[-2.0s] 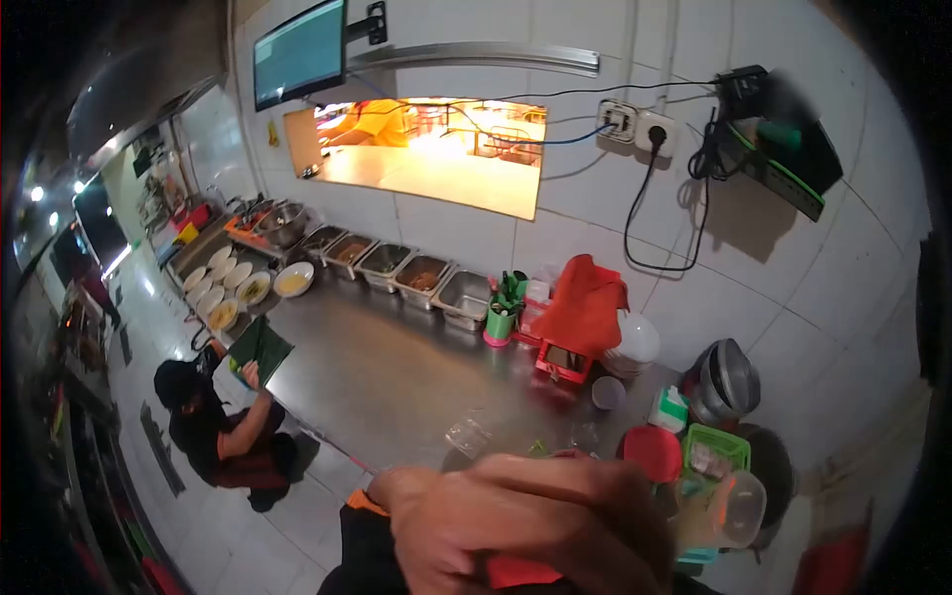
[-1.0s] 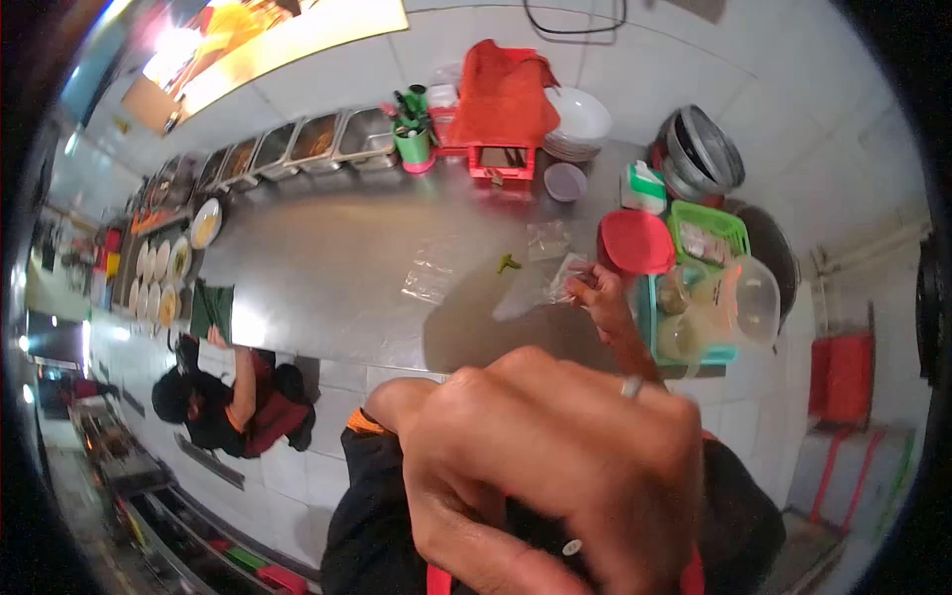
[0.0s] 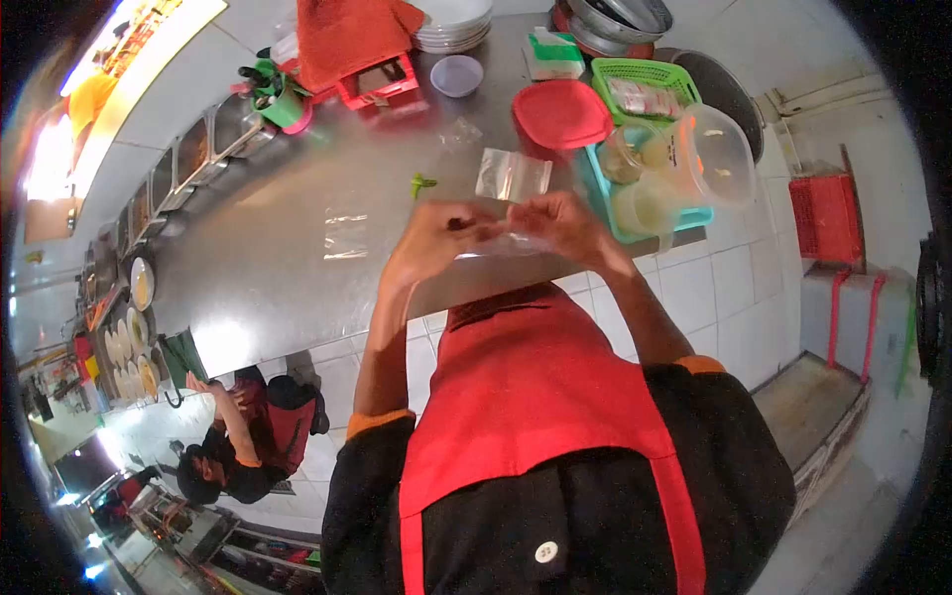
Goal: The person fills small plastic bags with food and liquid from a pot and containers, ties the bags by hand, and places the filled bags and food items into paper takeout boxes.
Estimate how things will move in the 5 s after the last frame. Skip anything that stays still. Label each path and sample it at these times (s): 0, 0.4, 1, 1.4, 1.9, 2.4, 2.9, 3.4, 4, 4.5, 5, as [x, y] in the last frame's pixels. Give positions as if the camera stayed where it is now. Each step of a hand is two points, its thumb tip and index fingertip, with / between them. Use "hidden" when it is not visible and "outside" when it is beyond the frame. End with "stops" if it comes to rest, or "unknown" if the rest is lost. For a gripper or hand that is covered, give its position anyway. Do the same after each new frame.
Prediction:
small clear plastic bag: [503, 242] [491, 253] [469, 248] [403, 280] [353, 298] [457, 367] [499, 473] [507, 495] [535, 436] [589, 361] [665, 318]
translucent plastic measuring jug: [644, 208] [644, 208] [644, 208] [644, 208] [644, 208] [644, 208] [644, 208] [643, 209] [643, 210] [758, 260] [707, 126]
left hand: [493, 239]/[486, 200] [458, 262]/[444, 254] [452, 267]/[453, 273] [378, 314]/[383, 309] [361, 325]/[364, 341] [455, 386]/[458, 400] [498, 481]/[499, 484] [508, 486]/[505, 492] [527, 442]/[524, 450] [573, 372]/[572, 377] [661, 323]/[654, 327]
right hand: [513, 211]/[516, 225] [528, 245]/[523, 232] [506, 243]/[502, 240] [455, 232]/[459, 233] [378, 307]/[378, 273] [459, 346]/[455, 341] [501, 475]/[476, 460] [523, 475]/[505, 482] [664, 236]/[657, 245] [792, 245]/[786, 252] [719, 125]/[721, 125]

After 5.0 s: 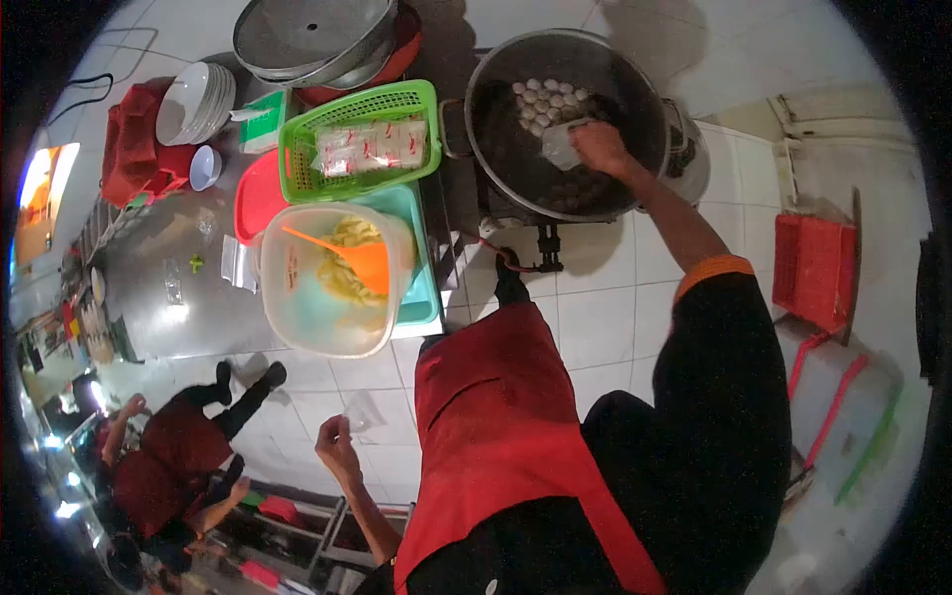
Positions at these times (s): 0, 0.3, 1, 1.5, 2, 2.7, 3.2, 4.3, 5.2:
small clear plastic bag: [361, 412] [453, 372] [554, 158] [576, 137] [572, 135] [569, 134] [581, 152] [253, 450] [197, 360]
translucent plastic measuring jug: [562, 144] [554, 134] [610, 127] [638, 129] [638, 124] [650, 123] [644, 140] [270, 365] [223, 380]
left hand: [342, 418]/[341, 418] [433, 379]/[430, 368] [535, 151]/[527, 145] [565, 120]/[556, 120] [561, 115]/[556, 118] [550, 117]/[554, 117] [561, 147]/[570, 143] [242, 448]/[244, 443] [186, 346]/[185, 346]
right hand: [576, 144]/[582, 143] [540, 160]/[541, 159] [647, 123]/[647, 130] [665, 115]/[674, 120] [662, 108]/[672, 110] [667, 103]/[684, 108] [681, 129]/[691, 134] [307, 367]/[314, 371] [190, 348]/[193, 347]

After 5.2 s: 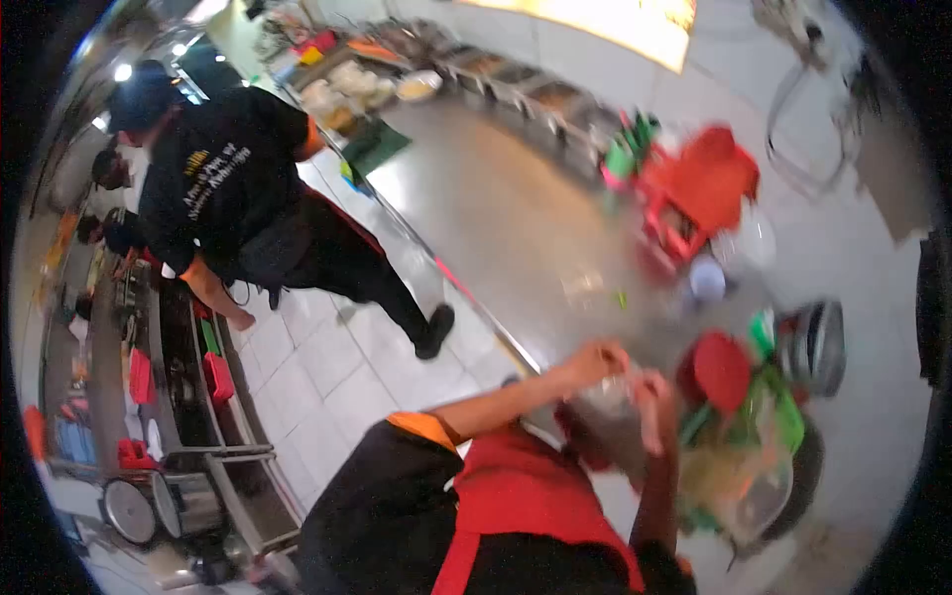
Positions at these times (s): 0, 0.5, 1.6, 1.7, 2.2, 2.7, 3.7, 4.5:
small clear plastic bag: [613, 390] [589, 303] hidden hidden hidden hidden [449, 209] [442, 219]
left hand: [620, 368]/[622, 368] [594, 297]/[594, 295] [574, 318]/[577, 323] [569, 311]/[575, 317] [526, 265]/[536, 268] [505, 289]/[502, 287] [451, 195]/[452, 199] [451, 204]/[454, 206]
right hand: [634, 382]/[632, 384] [616, 314]/[626, 316] [508, 306]/[490, 271] [553, 305]/[539, 275] [527, 269]/[533, 276] [515, 277]/[526, 283] [452, 196]/[457, 195] [448, 202]/[454, 204]

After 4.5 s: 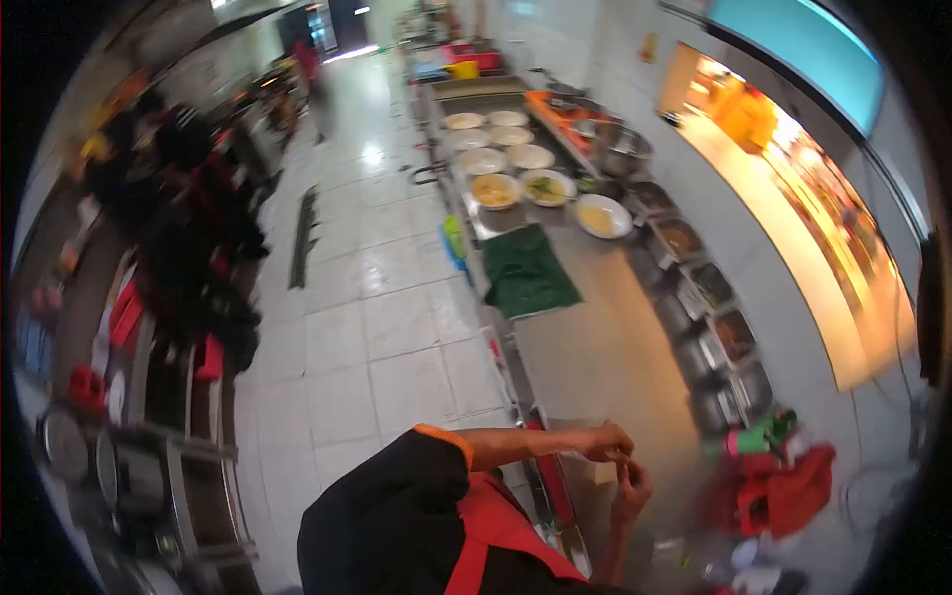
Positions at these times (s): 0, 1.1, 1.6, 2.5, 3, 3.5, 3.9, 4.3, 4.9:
small clear plastic bag: [605, 472] [603, 473] [606, 476] [608, 480] [613, 479] [609, 477] [612, 475] [656, 438] [656, 440]
small clear plastic bag: [668, 550] [668, 550] [668, 550] [668, 550] [668, 550] [668, 550] [668, 550] [668, 550] [684, 566]
left hand: [625, 463]/[621, 459] [630, 466]/[628, 458] [625, 468]/[625, 467] [622, 474]/[622, 471] [625, 478]/[632, 471] [627, 481]/[634, 475] [642, 467]/[646, 462] [689, 488]/[697, 485] [681, 547]/[678, 544]
right hand: [625, 462]/[626, 462] [635, 465]/[638, 461] [630, 476]/[634, 474] [624, 472]/[630, 474] [635, 473]/[635, 480] [635, 481]/[629, 482] [652, 487]/[646, 487] [665, 558]/[666, 561] [702, 575]/[701, 572]

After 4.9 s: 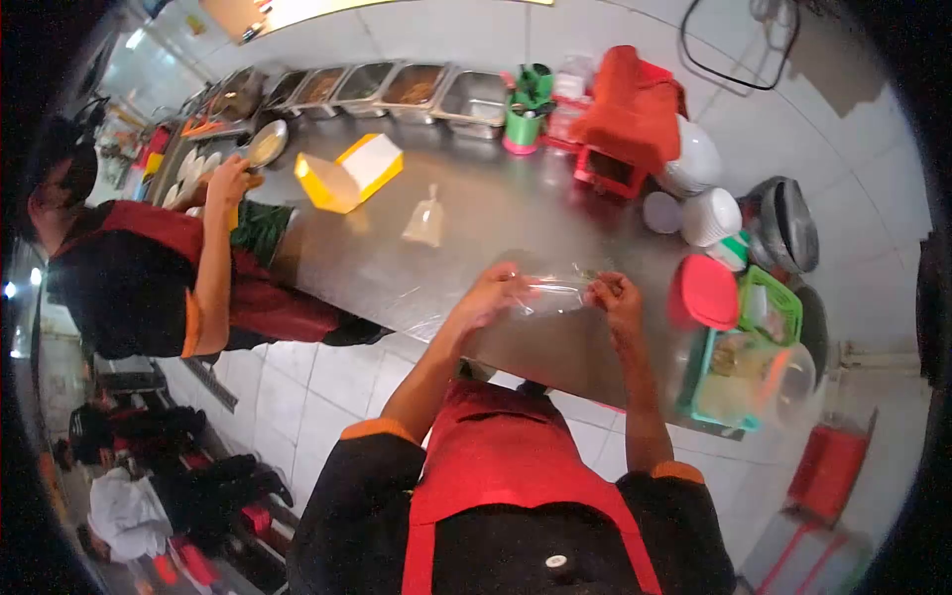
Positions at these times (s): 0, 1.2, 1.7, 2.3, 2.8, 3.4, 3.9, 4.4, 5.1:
small clear plastic bag: [553, 293] [529, 299] stops
bundle of folded plastic sheets: [573, 77] [510, 91] [431, 160] [494, 30] [595, 83] [579, 76] stops
clear plastic sheet: hidden hidden [494, 130] [570, 178] [619, 209] [549, 139] [550, 189] [466, 174] [391, 200]
clear plastic sheet: hidden hidden hidden hidden hidden hidden [360, 194] [324, 175] [346, 185]
left hand: [528, 280]/[526, 280] [485, 88]/[498, 89] [435, 169]/[424, 157] [502, 43]/[503, 38] [592, 84]/[591, 76] [557, 97]/[540, 103] [329, 187]/[336, 181] [285, 148]/[319, 140] [330, 180]/[324, 171]
right hand: [597, 281]/[596, 279] [529, 75]/[529, 73] [533, 114]/[530, 109] [661, 186]/[664, 175] [700, 250]/[703, 246] [597, 162]/[599, 156] [613, 174]/[615, 165] [458, 150]/[455, 138] [380, 186]/[390, 174]

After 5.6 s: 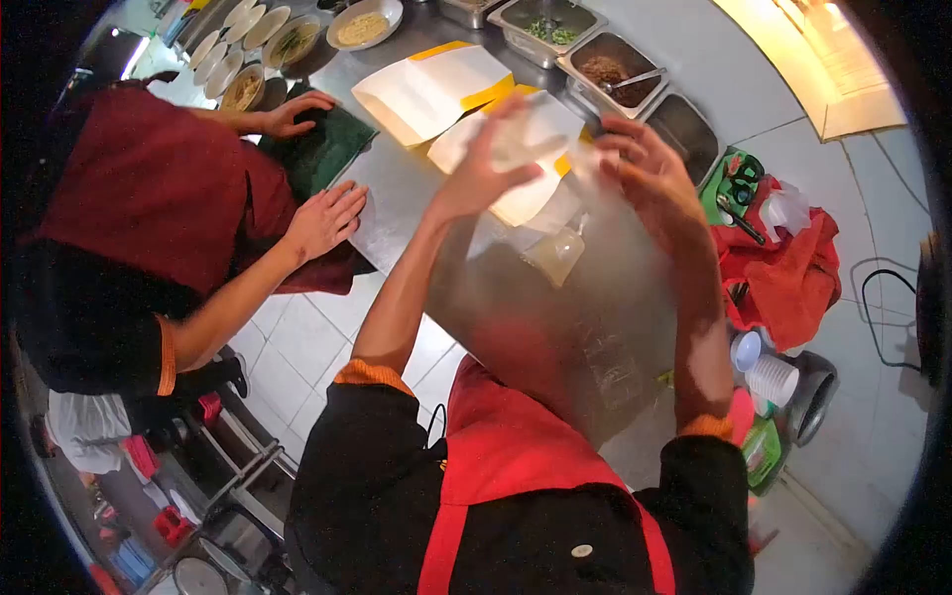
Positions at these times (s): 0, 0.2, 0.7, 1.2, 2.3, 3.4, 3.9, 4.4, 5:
small clear plastic bag: [558, 253] [558, 253] [558, 253] [556, 253] [461, 169] stops
small clear plastic bag: [610, 364] [610, 364] [610, 364] [610, 364] [500, 234] [513, 321] [468, 338] [429, 352] [396, 379]
clear plastic sheet: [573, 171] [544, 164] [517, 174] [509, 185] stops
clear plastic sheet: [455, 128] [446, 119] [425, 100] [411, 102] stops
small food pieces: hidden hidden hidden hidden hidden hidden hidden [492, 131] [396, 90]
left hand: [532, 164]/[519, 114] [510, 147]/[518, 144] [411, 96]/[417, 73] [449, 63]/[443, 64] [549, 262]/[544, 248] [602, 392]/[590, 393] [558, 349]/[546, 347] [395, 359]/[388, 362] [356, 383]/[354, 391]
right hand: [603, 161]/[604, 128] [589, 100]/[592, 55] [563, 143]/[576, 122] [576, 231]/[579, 231] [546, 286]/[545, 277] [721, 473]/[721, 468] [751, 486]/[752, 483] [489, 146]/[489, 145] [470, 47]/[473, 45]

